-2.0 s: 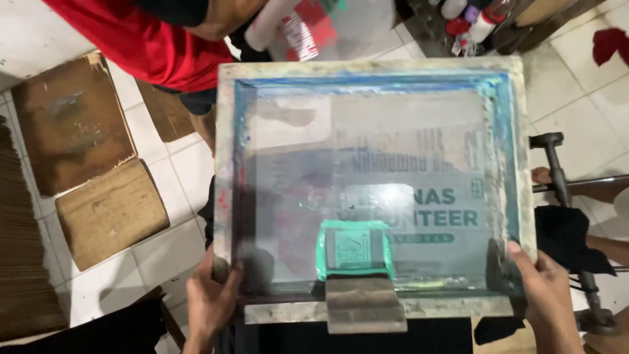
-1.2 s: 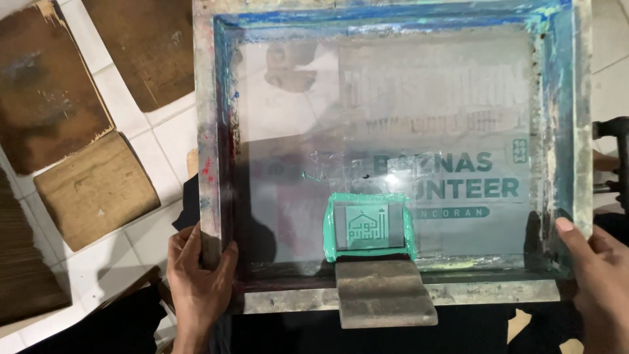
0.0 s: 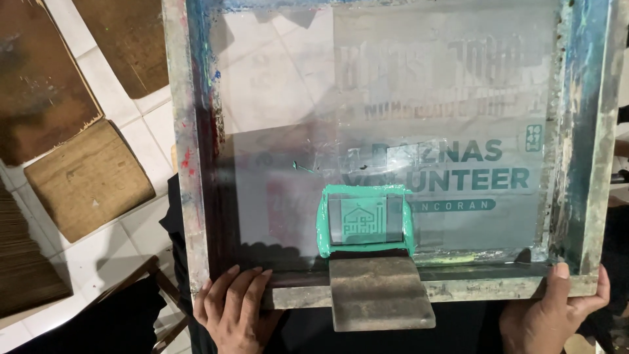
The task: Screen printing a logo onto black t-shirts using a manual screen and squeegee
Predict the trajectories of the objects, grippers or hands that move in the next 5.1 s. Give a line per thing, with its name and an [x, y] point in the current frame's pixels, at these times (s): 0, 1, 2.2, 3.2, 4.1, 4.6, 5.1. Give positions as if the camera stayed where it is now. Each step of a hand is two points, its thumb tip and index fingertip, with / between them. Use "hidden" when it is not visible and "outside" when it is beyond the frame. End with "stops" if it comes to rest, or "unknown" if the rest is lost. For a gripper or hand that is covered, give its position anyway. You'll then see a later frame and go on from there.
small squeegee: [380, 292] [380, 292] [380, 292] [380, 292] [366, 242] [367, 252] [367, 278]
left hand: [281, 299]/[266, 271] [275, 299]/[265, 277] [268, 298]/[262, 277] [290, 303]/[267, 271] [300, 303]/[271, 277] stops
right hand: [562, 263]/[595, 270] [559, 270]/[593, 280] [557, 268]/[584, 280] [520, 304]/[529, 277] [407, 246]/[398, 233] [413, 268]/[394, 236] [407, 286]/[388, 263]

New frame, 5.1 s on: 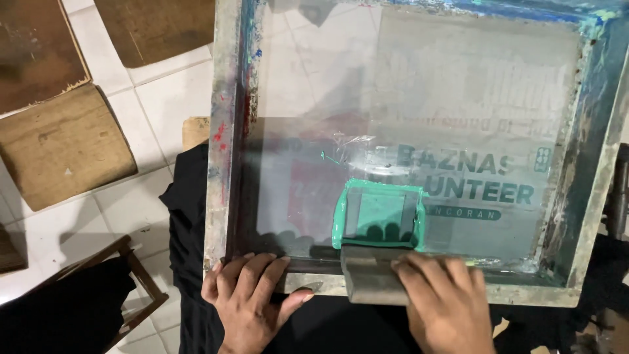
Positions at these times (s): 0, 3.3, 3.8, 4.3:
screen printing frame: [411, 146] outside outside [476, 198]
small squeegee: [383, 273] hidden hidden [426, 339]
left hand: [310, 290]/[284, 262] outside outside [273, 262]/[265, 257]

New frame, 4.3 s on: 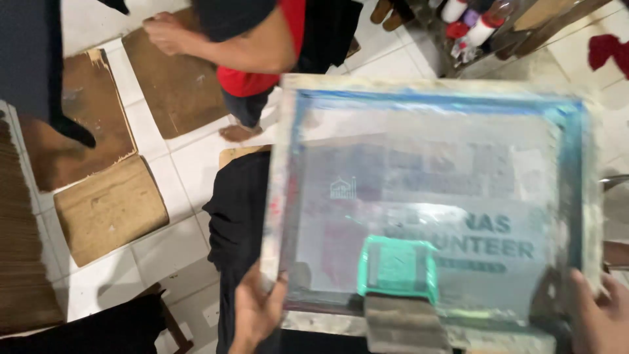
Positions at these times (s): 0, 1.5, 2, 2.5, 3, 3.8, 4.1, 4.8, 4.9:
screen printing frame: [432, 211] [378, 178] [377, 178] [375, 177] stops
small squeegee: [403, 323] [372, 286] [372, 287] [371, 285] [370, 285] [370, 283] stops
left hand: [283, 275]/[277, 273] [254, 246]/[244, 250] [253, 246]/[244, 249] [252, 247]/[243, 253] [252, 247]/[243, 256] [253, 245]/[244, 251] [253, 245]/[244, 248] [248, 247]/[237, 262] [249, 245]/[236, 262]
right hand: [554, 254]/[562, 255] [523, 225]/[538, 218] [523, 225]/[536, 231] [514, 223]/[524, 216] [514, 222]/[524, 215] [512, 223]/[524, 214] [512, 222]/[525, 214] [508, 223]/[520, 227] [508, 220]/[516, 218]

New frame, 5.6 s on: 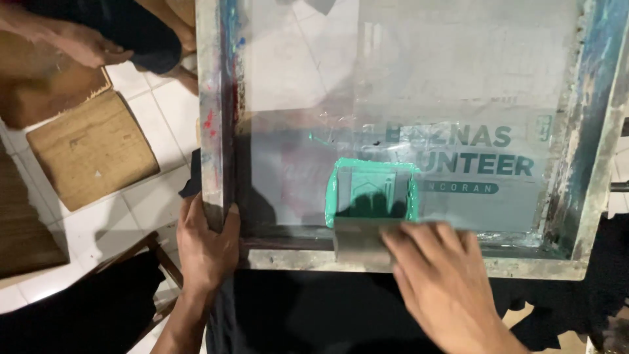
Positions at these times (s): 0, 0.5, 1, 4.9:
screen printing frame: [405, 118] [404, 119] [402, 115] [490, 218]
small squeegee: [375, 244] [379, 210] [380, 209] [414, 343]
left hand: [231, 207]/[219, 202] [233, 207]/[218, 194] [232, 207]/[219, 195] [272, 257]/[267, 230]
right hand: [396, 267]/[387, 229] [409, 211]/[403, 208] [406, 221]/[394, 195] unknown

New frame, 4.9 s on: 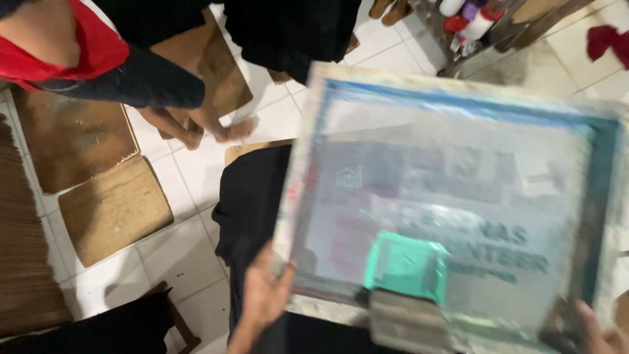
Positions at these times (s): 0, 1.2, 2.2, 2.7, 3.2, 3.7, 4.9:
screen printing frame: [447, 216] [373, 157] stops
small squeegee: [408, 322] [370, 257] [372, 260] [370, 259] [366, 261] [366, 262] [371, 261]
left hand: [292, 261]/[288, 241] [256, 224]/[248, 219] [257, 225]/[248, 218] [256, 224]/[248, 227] [252, 227]/[245, 225] [252, 226]/[243, 238] [256, 223]/[248, 217]

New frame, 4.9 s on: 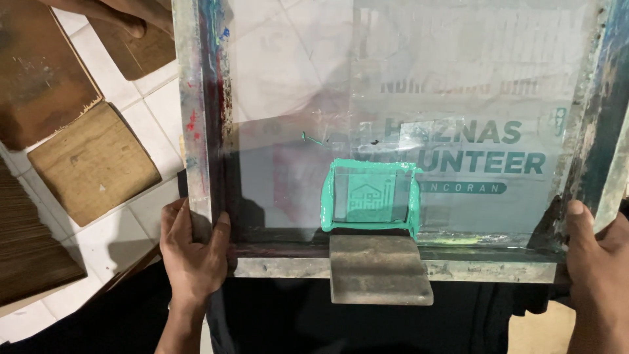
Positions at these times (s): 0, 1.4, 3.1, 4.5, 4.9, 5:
screen printing frame: [398, 118] [399, 105] [516, 219] outside outside outside
small squeegee: [378, 268] [379, 206] [429, 352] outside outside hidden
left hand: [220, 216]/[210, 205] [224, 212]/[210, 194] [293, 276]/[288, 252] outside outside outside
right hand: [575, 207]/[590, 211] [409, 216]/[397, 201] outside unknown

